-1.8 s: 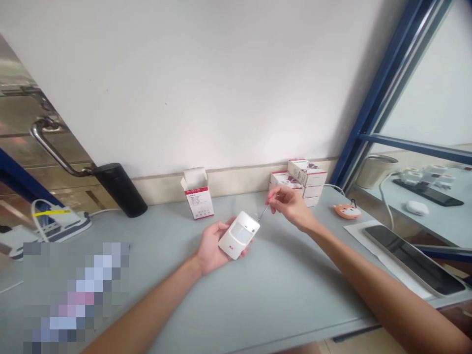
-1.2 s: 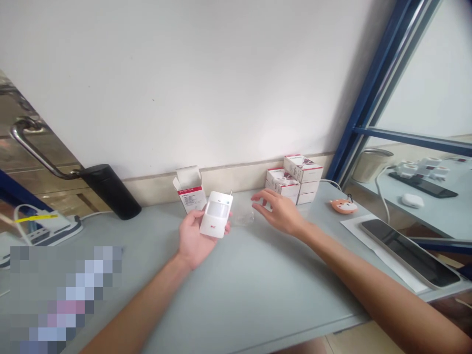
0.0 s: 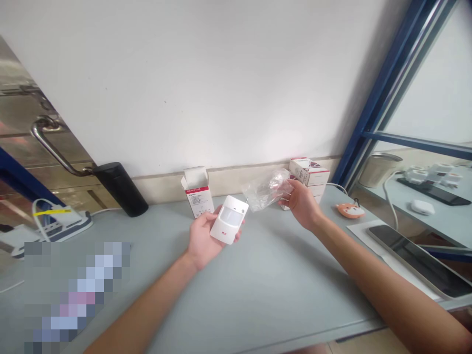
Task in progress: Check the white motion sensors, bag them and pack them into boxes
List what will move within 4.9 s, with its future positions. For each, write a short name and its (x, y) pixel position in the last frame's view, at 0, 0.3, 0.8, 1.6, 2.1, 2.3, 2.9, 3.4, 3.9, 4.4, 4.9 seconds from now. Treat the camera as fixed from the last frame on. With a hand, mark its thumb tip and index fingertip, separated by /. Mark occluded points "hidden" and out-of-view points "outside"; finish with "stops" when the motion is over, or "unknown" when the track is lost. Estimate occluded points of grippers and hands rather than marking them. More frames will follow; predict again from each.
white motion sensor: (229, 219) (230, 221) (233, 224) (242, 222) (247, 219) (247, 218) (247, 214) (247, 216) (247, 218) (234, 210) (235, 215)
clear plastic bag: (265, 191) (265, 191) (262, 196) (255, 198) (250, 197) (247, 197) (245, 205) (247, 210) (247, 214) (233, 210) (232, 214)
left hand: (221, 215)/(231, 210) (221, 216)/(233, 211) (226, 218)/(238, 210) (237, 220)/(237, 214) (240, 221)/(239, 208) (242, 222)/(241, 210) (246, 227)/(241, 207) (249, 229)/(243, 211) (250, 230)/(246, 219) (235, 211)/(239, 208) (233, 210)/(240, 207)
right hand: (286, 180)/(280, 182) (284, 181)/(278, 183) (280, 184)/(272, 187) (249, 217)/(244, 215) (249, 222)/(246, 213) (249, 223)/(246, 209) (249, 231)/(245, 218) (248, 235)/(243, 224) (249, 240)/(245, 232) (252, 220)/(246, 209) (248, 215)/(247, 212)

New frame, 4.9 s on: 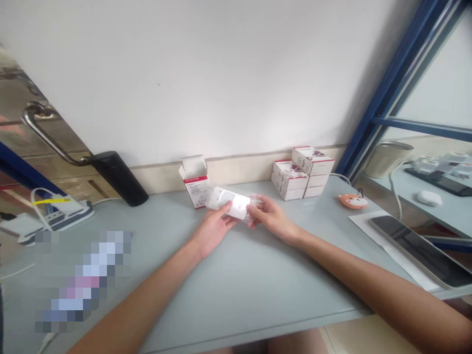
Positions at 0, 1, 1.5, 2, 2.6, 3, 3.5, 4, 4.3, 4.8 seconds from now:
white motion sensor: (234, 205) (235, 201) (238, 212) (241, 197) (235, 221) (245, 212) (251, 200) (257, 186) (242, 191) (241, 194)
clear plastic bag: (231, 204) (235, 201) (238, 212) (239, 197) (235, 221) (245, 212) (251, 200) (257, 186) (242, 191) (241, 194)
red and white sensor box: (197, 189) (197, 189) (197, 189) (197, 189) (197, 189) (197, 189) (206, 188) (232, 200) (233, 200) (244, 203)
left hand: (232, 200)/(240, 197) (229, 203)/(226, 192) (228, 202)/(238, 198) (229, 198)/(236, 209) (238, 204)/(243, 207) (218, 198)/(218, 194) (211, 195)/(196, 179) (234, 213)/(232, 193) (235, 212)/(230, 192) (240, 213)/(226, 193)
right hand: (247, 205)/(247, 202) (256, 195)/(263, 202) (256, 202)/(261, 206) (260, 193)/(263, 202) (242, 244)/(237, 205) (244, 233)/(243, 190) (244, 225)/(257, 192) (250, 206)/(260, 188) (242, 225)/(242, 199) (273, 183)/(270, 171)

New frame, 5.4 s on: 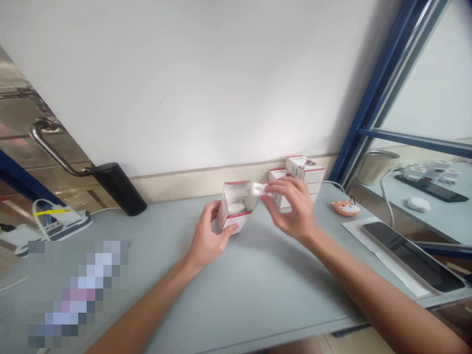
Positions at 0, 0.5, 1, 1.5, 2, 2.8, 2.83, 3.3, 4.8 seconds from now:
red and white sensor box: (235, 211) (234, 217) (228, 215) (230, 215) (230, 216) (233, 215) (233, 215) (223, 210) (237, 230)
small white mounting bracket: (258, 189) (240, 219) (225, 224) (235, 218) (236, 219) (236, 220) (236, 220) (226, 212) hidden
left hand: (234, 223)/(224, 205) (238, 231)/(230, 210) (233, 228)/(228, 211) (233, 227)/(223, 223) (235, 227)/(229, 223) (234, 227)/(233, 221) (234, 227)/(233, 221) (230, 221)/(216, 214) (241, 231)/(226, 211)
right hand: (265, 196)/(264, 192) (250, 220)/(247, 222) (243, 231)/(232, 223) (294, 180)/(290, 177) (275, 186)/(271, 179) (248, 218)/(238, 210) (247, 218)/(238, 211) (241, 231)/(233, 212) (253, 215)/(246, 213)

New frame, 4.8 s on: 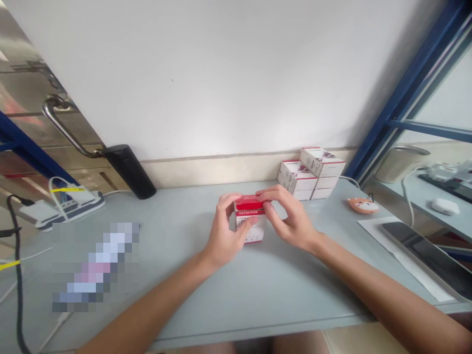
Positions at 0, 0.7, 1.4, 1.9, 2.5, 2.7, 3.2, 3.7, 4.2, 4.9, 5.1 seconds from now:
red and white sensor box: (250, 218) (237, 206) (239, 211) (209, 186) (211, 189) (212, 187) (210, 190) stops
red and white sensor box: (297, 176) (297, 176) (297, 176) (297, 176) (297, 176) (295, 171) (294, 174) (262, 189) (260, 207) (264, 207) (264, 207)
left hand: (253, 220)/(239, 198) (225, 190)/(218, 193) (220, 203)/(223, 192) (200, 191)/(204, 186) (210, 196)/(218, 189) (217, 197)/(226, 194) (231, 210)/(241, 218) (246, 214)/(246, 202) (250, 221)/(257, 210) (245, 220)/(255, 220) (243, 219)/(254, 218)
right hand: (267, 204)/(260, 201) (248, 225)/(247, 197) (238, 234)/(231, 211) (206, 206)/(200, 195) (284, 186)/(275, 174) (291, 185)/(282, 171) (291, 182)/(284, 173) (276, 186)/(276, 189) (264, 213)/(264, 190) (265, 220)/(269, 201) (266, 219)/(269, 202)

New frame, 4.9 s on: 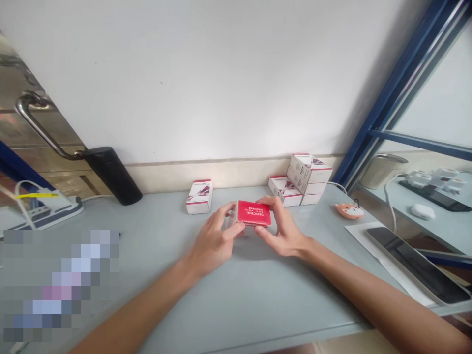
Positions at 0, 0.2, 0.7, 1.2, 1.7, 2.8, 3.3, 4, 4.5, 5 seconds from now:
red and white sensor box: (253, 215) (253, 215) (258, 227) (259, 233) (249, 217) (240, 208) stops
small white mounting bracket: hidden hidden hidden (256, 242) (253, 222) hidden hidden hidden (287, 176) (290, 185)
left hand: (234, 228)/(244, 228) (233, 227)/(244, 226) (228, 234)/(261, 235) (231, 237)/(243, 240) (238, 227)/(239, 222) (229, 217)/(236, 210) (228, 217)/(236, 210) (231, 220)/(241, 214) stops
right hand: (254, 229)/(258, 208) (255, 227)/(259, 210) (265, 198)/(260, 203) (255, 210)/(254, 213) (267, 212)/(257, 208) (255, 216)/(254, 214) (285, 189)/(285, 191) (253, 218)/(246, 212) (286, 181)/(288, 179) (296, 187)/(294, 188)

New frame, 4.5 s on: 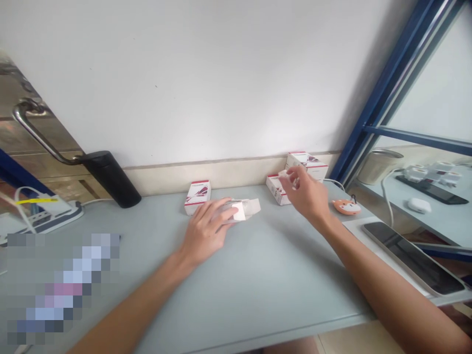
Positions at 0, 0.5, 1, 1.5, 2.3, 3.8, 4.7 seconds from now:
red and white sensor box: (239, 210) (238, 209) (239, 209) (240, 213) (234, 220) (208, 222) (191, 200)
small white mounting bracket: (283, 175) (287, 184) (286, 185) stops
white motion sensor in clear bag: hidden hidden hidden hidden hidden (239, 201) (244, 221)
left hand: (228, 218)/(236, 213) (228, 218)/(236, 212) (227, 218)/(236, 212) (231, 222)/(238, 215) (230, 221)/(238, 217) (207, 213)/(208, 203) (182, 194)/(181, 192)
right hand: (281, 179)/(284, 177) (292, 185)/(291, 186) (283, 183)/(276, 181) (257, 206)/(250, 205) (250, 221)/(246, 218) (253, 201)/(252, 206) (259, 197)/(259, 202)

